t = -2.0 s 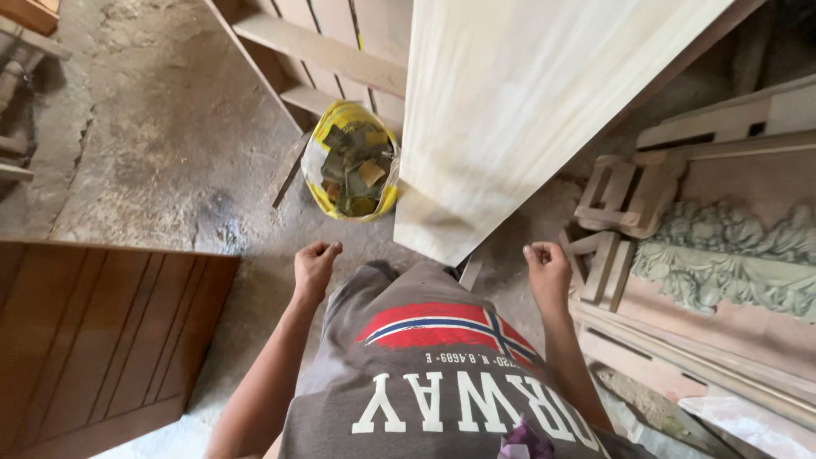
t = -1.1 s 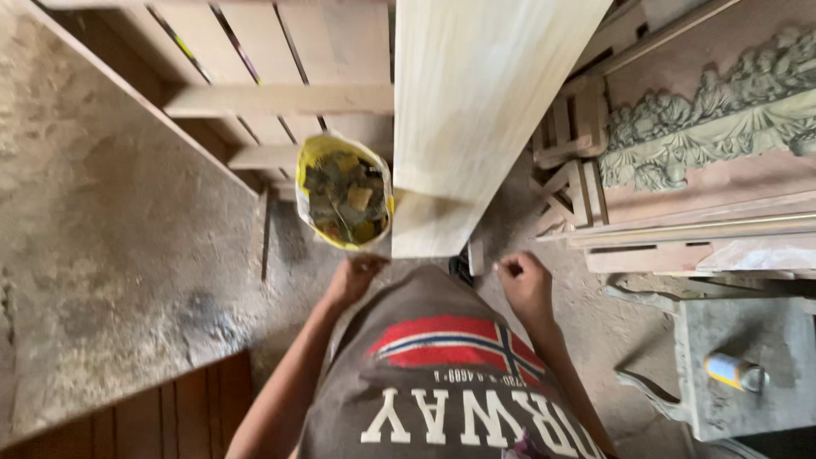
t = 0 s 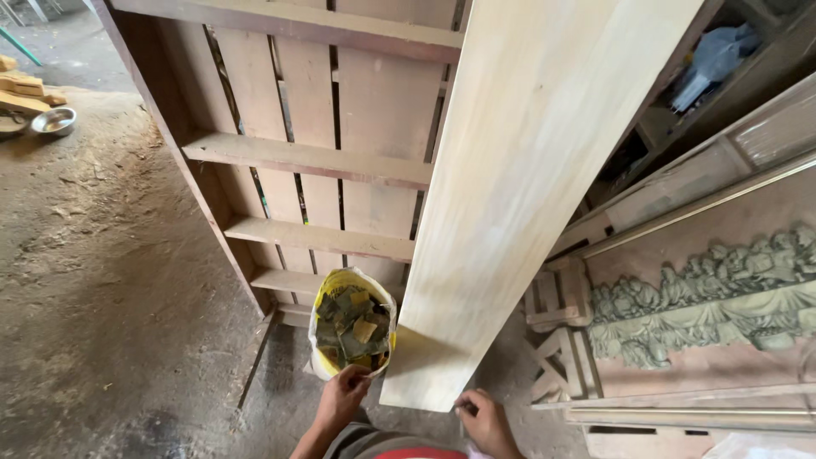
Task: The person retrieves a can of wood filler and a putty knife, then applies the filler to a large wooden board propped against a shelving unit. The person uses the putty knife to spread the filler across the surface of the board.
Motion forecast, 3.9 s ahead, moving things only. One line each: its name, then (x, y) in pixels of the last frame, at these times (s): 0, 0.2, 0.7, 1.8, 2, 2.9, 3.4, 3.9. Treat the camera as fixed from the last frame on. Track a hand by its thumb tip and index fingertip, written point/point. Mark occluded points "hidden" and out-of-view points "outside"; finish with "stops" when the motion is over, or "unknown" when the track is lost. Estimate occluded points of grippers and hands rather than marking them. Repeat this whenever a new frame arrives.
yellow and white sack of sandpaper scraps: (352, 324) (352, 324) (352, 316) (321, 375) (315, 394) outside (641, 357) (591, 331)
left hand: (367, 378)/(368, 372) (366, 356)/(362, 352) (326, 312)/(305, 302) (273, 368)/(256, 379) (262, 414)/(235, 422) outside (690, 416)/(667, 425) (620, 366)/(612, 372)
right hand: (459, 407)/(461, 401) (464, 396)/(466, 392) (407, 380)/(412, 377) (357, 412)/(364, 445) (362, 445)/outside outside (706, 368)/(703, 375) (638, 336)/(641, 340)

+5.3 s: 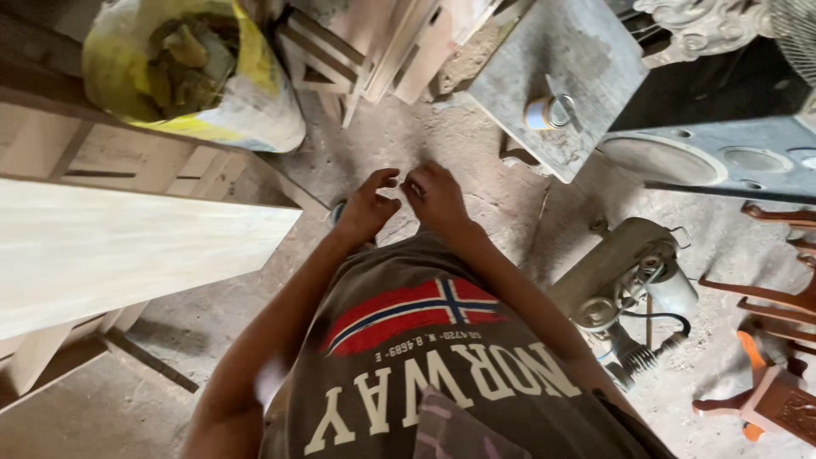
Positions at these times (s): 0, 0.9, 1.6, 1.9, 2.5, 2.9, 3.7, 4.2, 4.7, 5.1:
small can of wood filler: (547, 113) (542, 124) (321, 408) outside outside (310, 416) (428, 244) (360, 284) (307, 330) (176, 409)
round metal can lid: (561, 111) hidden (322, 388) outside outside (317, 395) (528, 101) (533, 113) (536, 135) hidden
narrow putty knife with dark handle: (564, 103) hidden (316, 421) (268, 402) (268, 455) (317, 385) (552, 117) (534, 129) (389, 140) (229, 246)
left hand: (395, 205)/(392, 175) (432, 272)/(412, 259) (353, 410)/(271, 426) outside outside (337, 423)/(251, 432) (454, 259)/(401, 224) (401, 286)/(317, 285) (343, 320)/(259, 358) (202, 396)/(162, 424)
right hand: (407, 188)/(411, 183) (534, 110)/(578, 80) (326, 445)/(290, 409) (288, 409)/(293, 403) outside/(259, 433) (323, 416)/(312, 373) (538, 96)/(538, 99) (514, 113)/(516, 116) (407, 139)/(398, 131) (248, 230)/(232, 230)

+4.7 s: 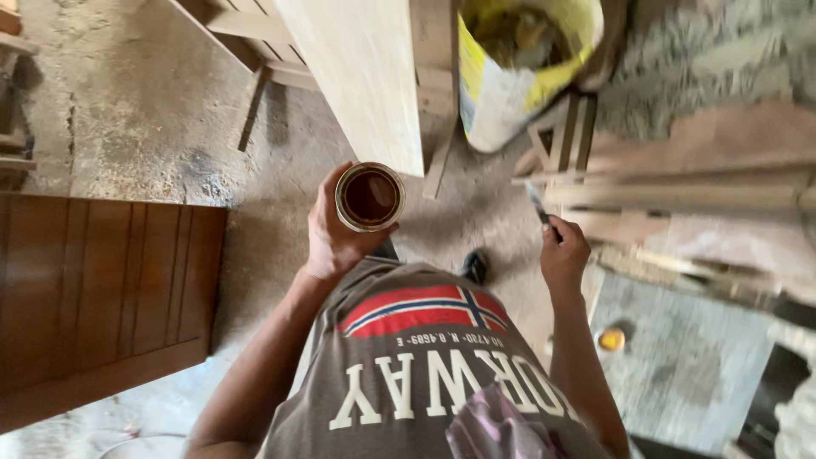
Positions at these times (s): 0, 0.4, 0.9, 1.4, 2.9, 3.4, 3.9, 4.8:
small can of wood filler: (370, 198) (257, 125) (254, 53) (260, 11) (256, 29) (255, 27) (253, 18) (253, 8)
narrow putty knife with dark handle: (542, 212) (428, 107) (246, 18) outside outside outside outside outside
left hand: (390, 222)/(342, 165) (284, 139)/(251, 120) (275, 90)/(223, 27) (286, 53)/outside (290, 58)/(223, 10) (285, 55)/(222, 9) (283, 47)/outside (279, 36)/outside
right hand: (550, 226)/(553, 216) (448, 115)/(445, 103) (264, 9)/outside outside outside outside outside outside

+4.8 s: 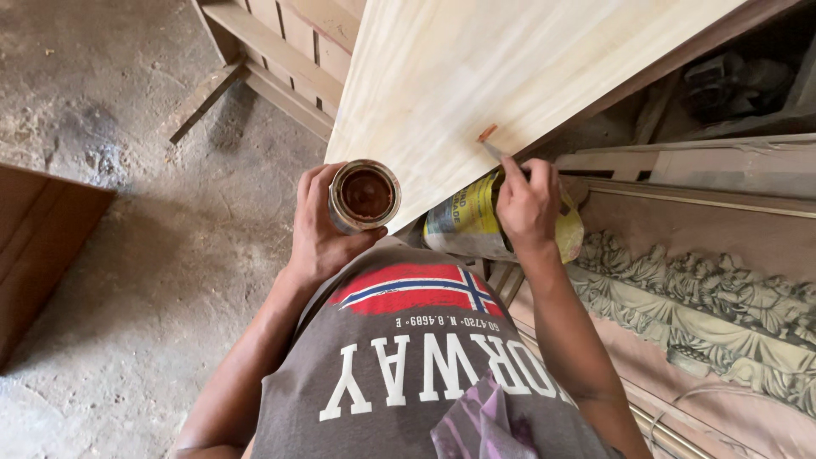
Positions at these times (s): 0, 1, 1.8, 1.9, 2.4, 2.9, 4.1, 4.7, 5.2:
small can of wood filler: (365, 196) (354, 184) (393, 175) (383, 160) (323, 106) (292, 100) (322, 69) (335, 7) (353, 6)
narrow putty knife with dark handle: (501, 157) (559, 102) outside outside outside outside (418, 19) hidden hidden
left hand: (379, 230)/(345, 165) (369, 231)/(340, 141) (421, 213)/(371, 135) (412, 200)/(361, 125) (349, 149)/(300, 66) (319, 142)/(267, 58) (347, 122)/(300, 23) (367, 83)/outside (381, 81)/outside
right hand: (514, 174)/(510, 154) (566, 140)/(569, 119) outside outside outside outside (430, 23)/(426, 8) unknown

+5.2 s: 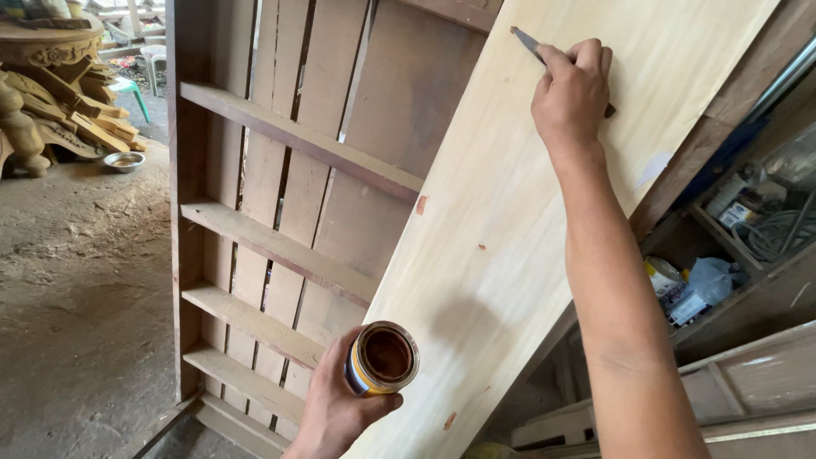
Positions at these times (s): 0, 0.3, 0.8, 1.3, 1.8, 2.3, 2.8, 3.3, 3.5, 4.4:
small can of wood filler: (380, 360) (381, 347) (385, 339) (398, 314) (383, 327) (398, 322) (421, 320) (423, 322) (435, 321) (439, 329)
narrow putty knife with dark handle: (537, 50) (538, 38) (535, 56) outside outside outside outside outside outside hidden
left hand: (400, 397)/(371, 321) (398, 383)/(371, 312) (407, 372)/(374, 309) (415, 352)/(386, 287) (403, 357)/(382, 299) (418, 352)/(389, 303) (441, 350)/(411, 298) (446, 352)/(414, 301) (457, 350)/(426, 302) (459, 358)/(432, 305)
right hand: (559, 76)/(546, 51) (562, 67)/(548, 44) (556, 67)/(542, 52) outside outside outside outside outside outside (796, 7)/outside

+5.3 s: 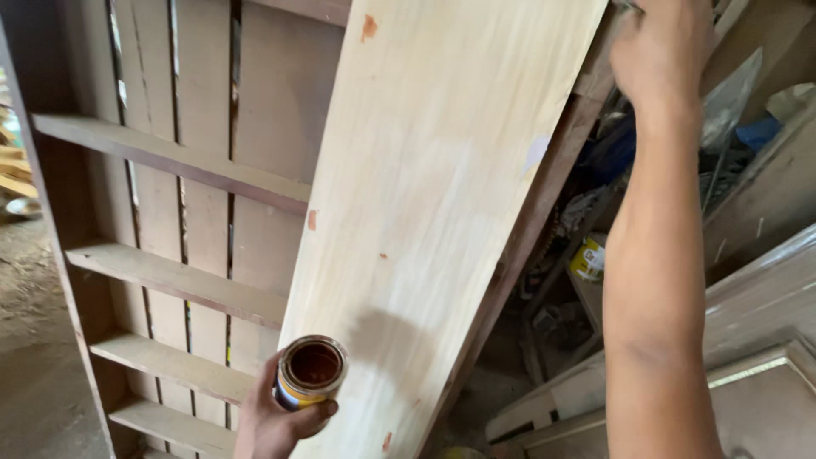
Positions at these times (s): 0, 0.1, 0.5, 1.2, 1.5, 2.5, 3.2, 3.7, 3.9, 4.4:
small can of wood filler: (310, 372) (311, 375) (342, 377) (340, 398) (337, 398) (350, 419) (317, 446) outside outside outside
narrow putty knife with dark handle: hidden hidden (584, 107) (575, 111) (568, 150) (577, 161) (498, 331) (490, 451) outside outside
left hand: (332, 402)/(301, 354) (334, 402)/(299, 355) (365, 404)/(335, 355) (362, 431)/(331, 376) (359, 433)/(331, 377) (370, 456)/(345, 394) outside/(303, 418) outside outside outside
right hand: (641, 20)/(631, 9) (631, 74)/(625, 58) (607, 130)/(593, 108) (602, 147)/(586, 131) (599, 181)/(580, 167) (592, 190)/(576, 168) (518, 345)/(506, 331) outside/(498, 451) outside outside

